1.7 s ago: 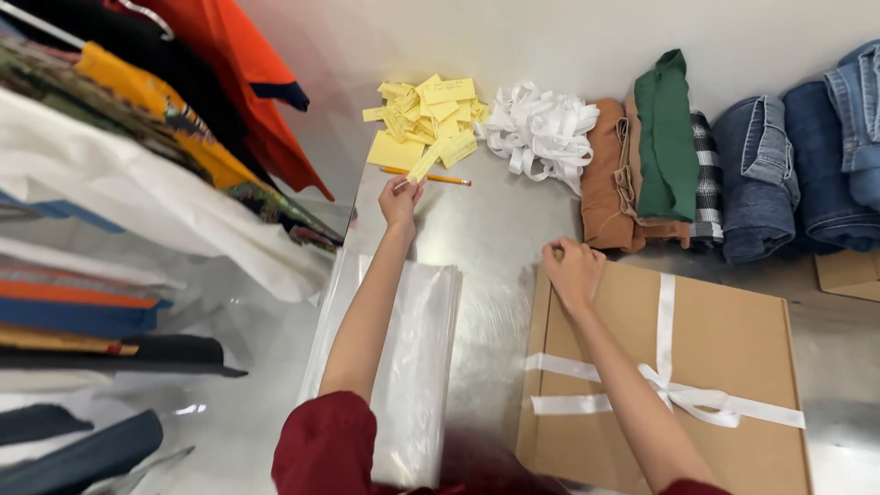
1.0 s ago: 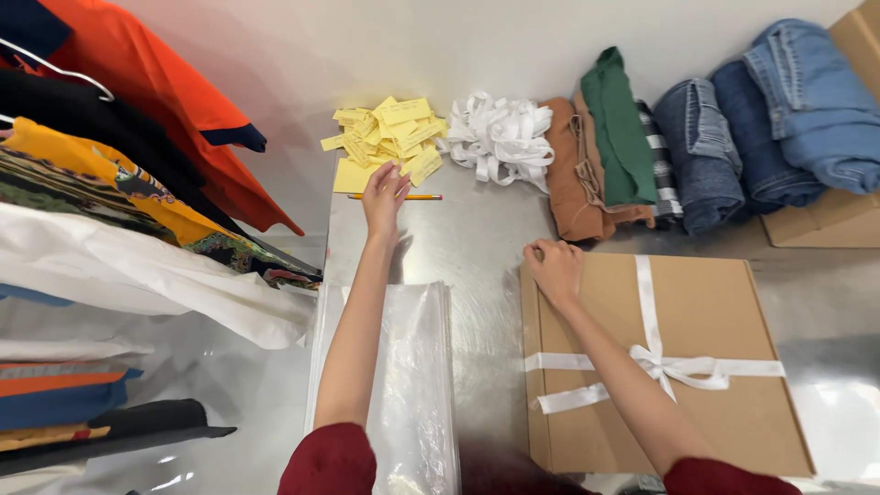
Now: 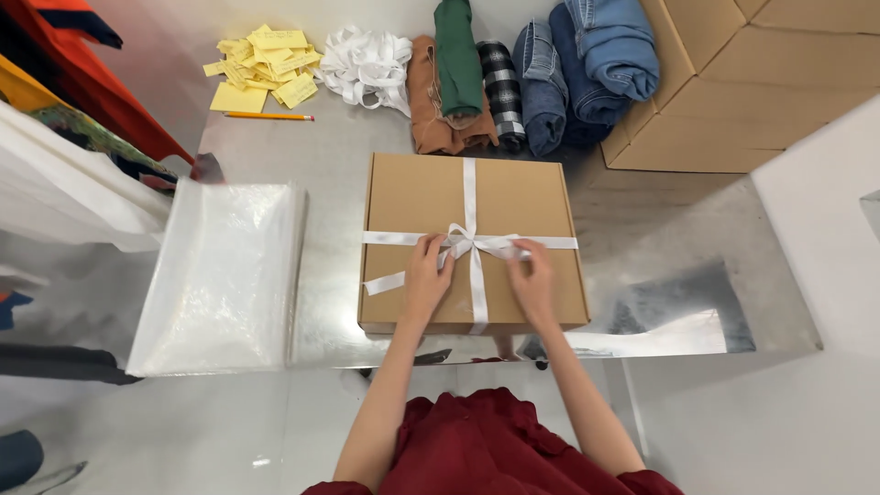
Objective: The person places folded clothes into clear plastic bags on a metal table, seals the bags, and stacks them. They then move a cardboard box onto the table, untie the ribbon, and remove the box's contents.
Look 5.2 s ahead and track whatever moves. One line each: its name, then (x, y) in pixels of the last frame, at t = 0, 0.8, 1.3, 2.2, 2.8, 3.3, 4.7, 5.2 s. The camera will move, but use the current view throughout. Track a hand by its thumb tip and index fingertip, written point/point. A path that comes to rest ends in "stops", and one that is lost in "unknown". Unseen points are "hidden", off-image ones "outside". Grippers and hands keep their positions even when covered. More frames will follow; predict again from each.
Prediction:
long white ribbon: (472, 242) (480, 239) (499, 244) (479, 246) (477, 242) (483, 220) (477, 362) (484, 377)
left hand: (452, 254)/(447, 235) (440, 250)/(441, 259) (408, 247)/(386, 238) (411, 236)/(405, 229) (410, 221)/(401, 229) (389, 194)/(386, 219) (454, 349)/(445, 353) (483, 353)/(488, 362)
right hand: (509, 256)/(512, 241) (535, 252)/(537, 252) (619, 260)/(629, 271) (669, 211)/(659, 210) (553, 222)/(551, 245) (585, 199)/(580, 223) (502, 396)/(496, 396) (493, 416)/(488, 405)

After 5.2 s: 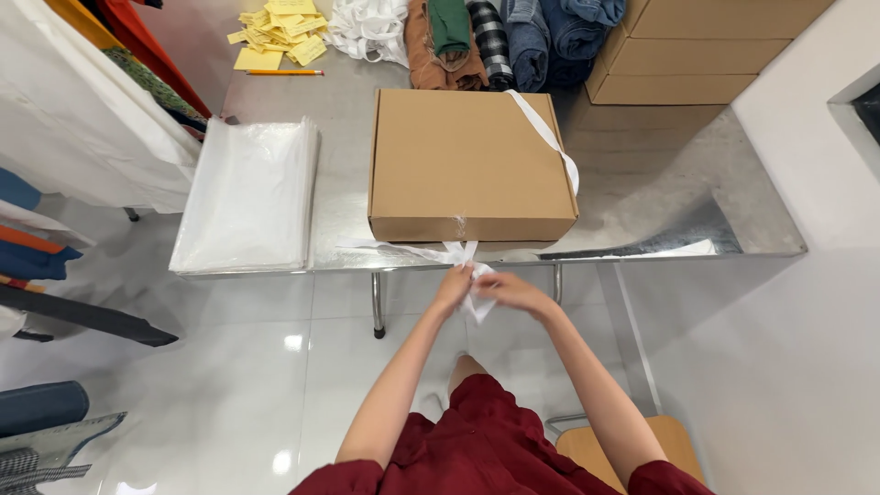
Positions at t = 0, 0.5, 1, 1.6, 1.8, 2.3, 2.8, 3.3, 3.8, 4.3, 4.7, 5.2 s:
long white ribbon: (472, 279) (460, 281) (444, 293) (408, 297) (415, 309) (422, 298) (430, 270) (423, 282) (383, 238) (355, 143) (362, 90) outside
left hand: (471, 261)/(477, 273) (484, 293)/(486, 316) (424, 279)/(429, 293) (429, 253)/(425, 267) (460, 296)/(446, 303) (460, 263)/(461, 274) (431, 235)/(438, 242) (406, 225)/(419, 242) (364, 186)/(389, 197) (347, 81)/(356, 111) (376, 51)/(379, 59) outside
right hand: (475, 292)/(473, 291) (454, 241)/(461, 243) (450, 239)/(441, 249) (452, 245)/(467, 239) (451, 243)/(447, 246) (422, 305)/(414, 311) (459, 246)/(455, 240) (450, 254)/(444, 250) (391, 236)/(386, 254) (341, 86)/(345, 90) (381, 30)/(372, 42) (431, 68)/(426, 73)

